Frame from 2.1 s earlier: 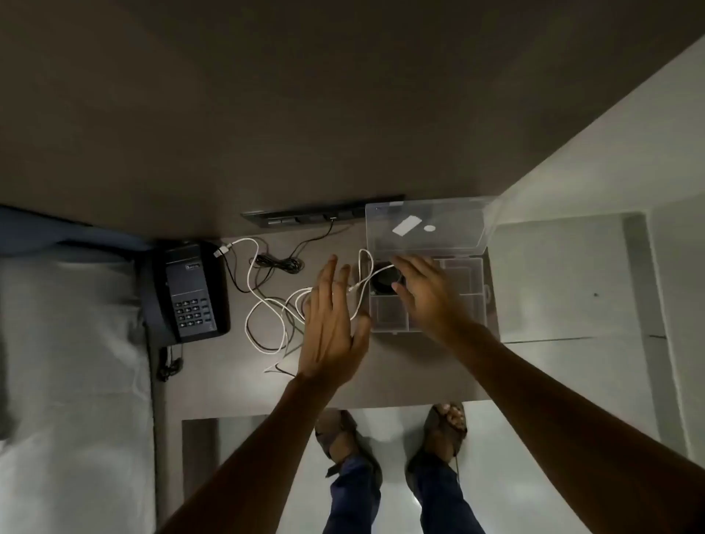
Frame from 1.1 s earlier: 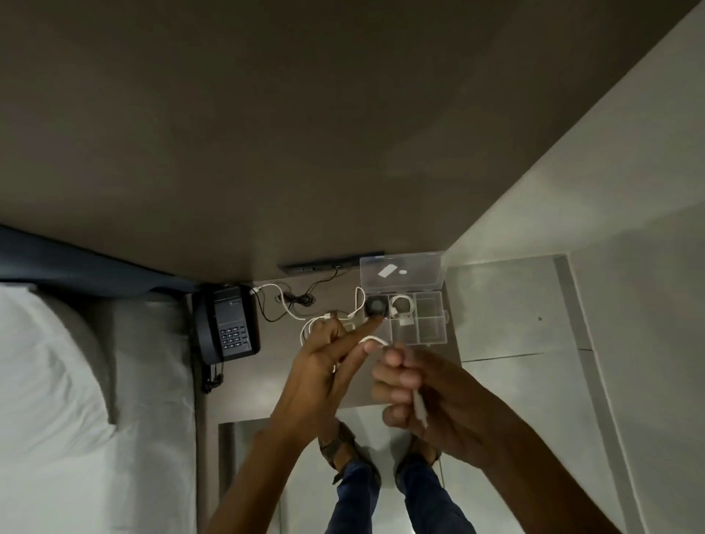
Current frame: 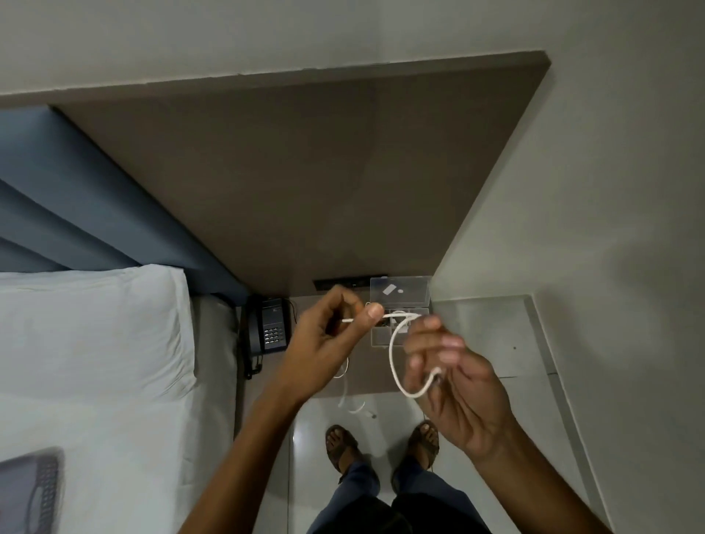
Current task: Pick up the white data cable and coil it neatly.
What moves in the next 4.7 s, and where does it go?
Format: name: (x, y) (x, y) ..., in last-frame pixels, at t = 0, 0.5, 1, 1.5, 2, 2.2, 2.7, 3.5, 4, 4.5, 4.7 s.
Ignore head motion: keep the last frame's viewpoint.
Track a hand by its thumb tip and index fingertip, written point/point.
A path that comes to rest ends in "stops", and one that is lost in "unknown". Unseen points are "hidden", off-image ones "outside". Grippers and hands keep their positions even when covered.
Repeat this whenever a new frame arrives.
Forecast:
white data cable: (392, 336) (383, 325) (420, 303) (368, 353) (437, 265) (415, 282) (388, 306) (397, 302) (396, 305) (385, 295) (369, 303)
left hand: (376, 311)/(368, 329) (375, 338)/(367, 348) (382, 336)/(393, 353) (368, 297)/(356, 294) (387, 331)/(392, 343) (370, 326)/(377, 329) (360, 292)/(369, 303) (370, 301)/(371, 305) (373, 302)/(380, 292) (381, 315)/(383, 292) (378, 322)/(379, 298)
right hand: (410, 326)/(388, 318) (384, 328)/(370, 333) (442, 276)/(427, 264) (376, 353)/(351, 372) (463, 239)/(435, 219) (415, 278)/(398, 286) (411, 290)/(393, 287) (403, 293)/(376, 282) (403, 296)/(380, 277) (392, 287)/(370, 267) (373, 298)/(351, 282)

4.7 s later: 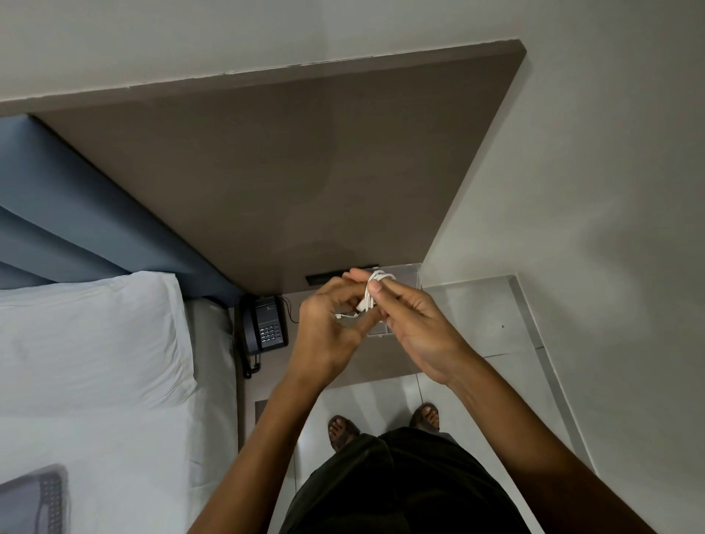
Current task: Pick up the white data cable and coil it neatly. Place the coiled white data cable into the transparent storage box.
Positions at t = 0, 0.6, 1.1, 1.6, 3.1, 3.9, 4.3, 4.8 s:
white data cable: (371, 292) (362, 315) (397, 319) (429, 300) (410, 305) stops
left hand: (380, 310)/(379, 287) (343, 298)/(357, 288) (381, 311)/(388, 302) (415, 302)/(411, 300) (405, 304)/(401, 304) (415, 307)/(401, 305) (414, 304)/(403, 302) (398, 305)/(396, 304)
right hand: (374, 287)/(352, 273) (370, 292)/(354, 299) (416, 302)/(401, 309) (442, 300)/(442, 308) (415, 302)/(420, 303) (421, 309)/(426, 307) stops

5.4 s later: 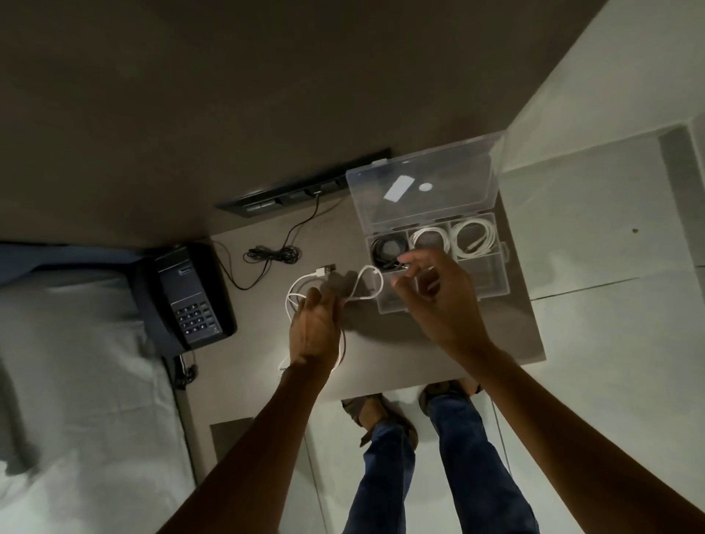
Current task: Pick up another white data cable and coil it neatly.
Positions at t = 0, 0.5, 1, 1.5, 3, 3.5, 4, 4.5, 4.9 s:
white data cable: (325, 299) (252, 341) hidden hidden hidden hidden hidden hidden hidden
left hand: (340, 300)/(337, 284) (274, 348)/(272, 338) unknown
right hand: (399, 275)/(407, 260) (304, 366)/(298, 327) unknown

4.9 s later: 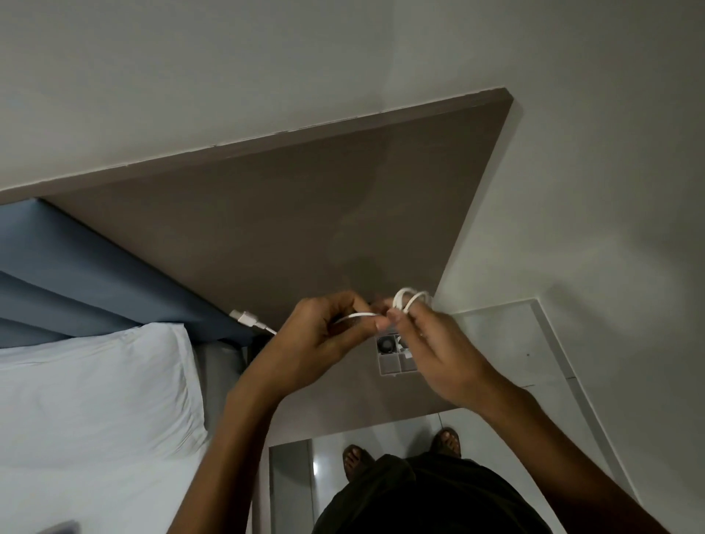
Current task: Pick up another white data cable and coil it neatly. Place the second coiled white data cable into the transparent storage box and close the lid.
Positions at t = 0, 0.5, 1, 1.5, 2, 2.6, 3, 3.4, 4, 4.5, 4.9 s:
white data cable: (399, 306) (437, 289) (399, 329) (397, 348) (389, 343) (380, 362) (380, 351) (421, 339) (452, 344) (443, 341) (441, 343)
left hand: (382, 322)/(371, 331) (394, 320)/(399, 343) (375, 336)/(381, 327) (377, 332)/(377, 314) (367, 325)/(375, 320) (369, 339)/(380, 324) (370, 335)/(376, 321) (403, 352)/(406, 338) (433, 356)/(433, 349) (430, 350)/(432, 347) (428, 352)/(428, 350)
right hand: (394, 315)/(377, 320) (447, 264)/(434, 259) (392, 311)/(368, 332) (387, 317)/(377, 372) (385, 314)/(380, 361) (381, 333)/(366, 360) (386, 326)/(379, 330) (425, 350)/(416, 343) (449, 353)/(443, 356) (446, 357)/(446, 354) (441, 358)/(444, 357)

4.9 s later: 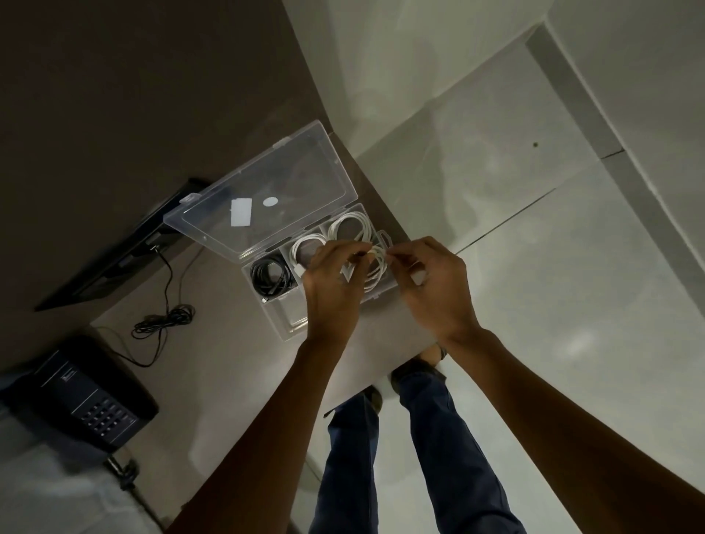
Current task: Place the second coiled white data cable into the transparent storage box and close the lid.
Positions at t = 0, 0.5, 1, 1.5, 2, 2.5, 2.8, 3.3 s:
white data cable: (368, 268) (362, 274) (366, 271) (371, 266) (364, 270) (344, 271) stops
transparent storage box lid: (267, 196) (267, 196) (267, 196) (278, 190) (306, 244) (319, 263) (315, 266) (302, 250)
left hand: (360, 256)/(359, 250) (362, 263)/(362, 257) (354, 262)/(349, 260) (293, 205)/(259, 190) (300, 271)/(280, 258) (330, 322)/(323, 286) (321, 325)/(306, 278) (316, 306)/(296, 268)
right hand: (392, 259)/(397, 251) (382, 267)/(389, 259) (378, 261)/(393, 250) (381, 256)/(397, 244) (383, 261)/(397, 246) (376, 300)/(373, 246) (371, 291)/(357, 252) (359, 269)/(345, 233)

